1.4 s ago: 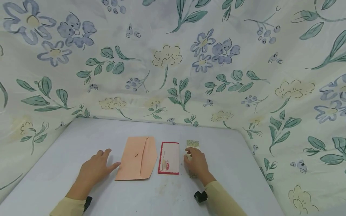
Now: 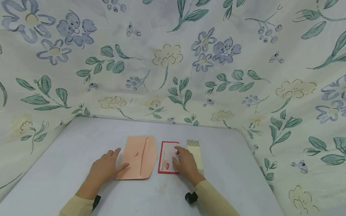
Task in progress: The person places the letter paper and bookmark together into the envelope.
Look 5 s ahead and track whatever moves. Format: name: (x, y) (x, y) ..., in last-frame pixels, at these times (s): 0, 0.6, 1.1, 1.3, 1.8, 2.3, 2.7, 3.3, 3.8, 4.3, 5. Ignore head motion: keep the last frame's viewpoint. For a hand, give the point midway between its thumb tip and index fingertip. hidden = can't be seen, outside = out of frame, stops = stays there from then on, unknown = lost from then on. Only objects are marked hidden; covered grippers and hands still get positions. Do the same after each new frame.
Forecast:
left hand: (116, 156) (120, 155) (125, 156) (127, 156) (130, 157) (133, 158) (132, 159) (132, 158) (133, 158) (135, 158) (140, 160)
right hand: (165, 152) (162, 152) (158, 153) (157, 153) (154, 154) (153, 154) (153, 154) (151, 153) (149, 153) stops

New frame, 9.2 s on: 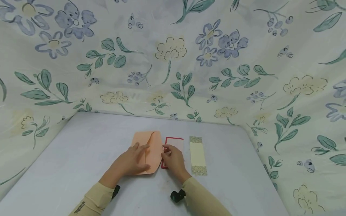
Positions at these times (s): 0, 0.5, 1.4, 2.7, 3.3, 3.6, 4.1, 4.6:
right hand: (154, 149) (159, 147) (168, 147) (167, 151) (168, 149) (169, 148) (171, 146) (171, 145)

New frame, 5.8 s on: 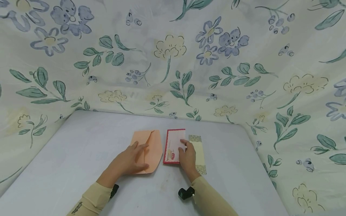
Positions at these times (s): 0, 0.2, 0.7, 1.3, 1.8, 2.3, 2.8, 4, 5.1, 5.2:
red-bordered letter paper: (175, 146) (175, 147) (174, 146) (172, 145) (170, 145) (167, 147) (164, 149) (158, 152) stops
right hand: (171, 143) (171, 143) (171, 142) (169, 142) (167, 142) (164, 143) (161, 145) (154, 148) stops

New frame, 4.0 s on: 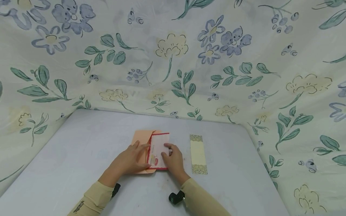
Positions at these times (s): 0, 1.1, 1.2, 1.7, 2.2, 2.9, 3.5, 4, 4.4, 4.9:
red-bordered letter paper: (158, 151) (156, 152) (156, 152) (155, 152) (153, 152) (152, 152) (151, 152) stops
right hand: (155, 147) (155, 149) (154, 149) (154, 147) (151, 148) (149, 148) (144, 150) (145, 150) (142, 151) (141, 151)

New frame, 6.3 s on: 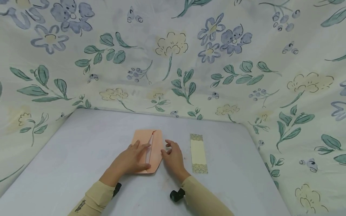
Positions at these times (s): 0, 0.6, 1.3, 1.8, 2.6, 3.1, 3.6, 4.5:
right hand: (155, 144) (160, 144) (164, 145) (168, 145) (174, 145) (178, 145) (184, 145) (187, 146)

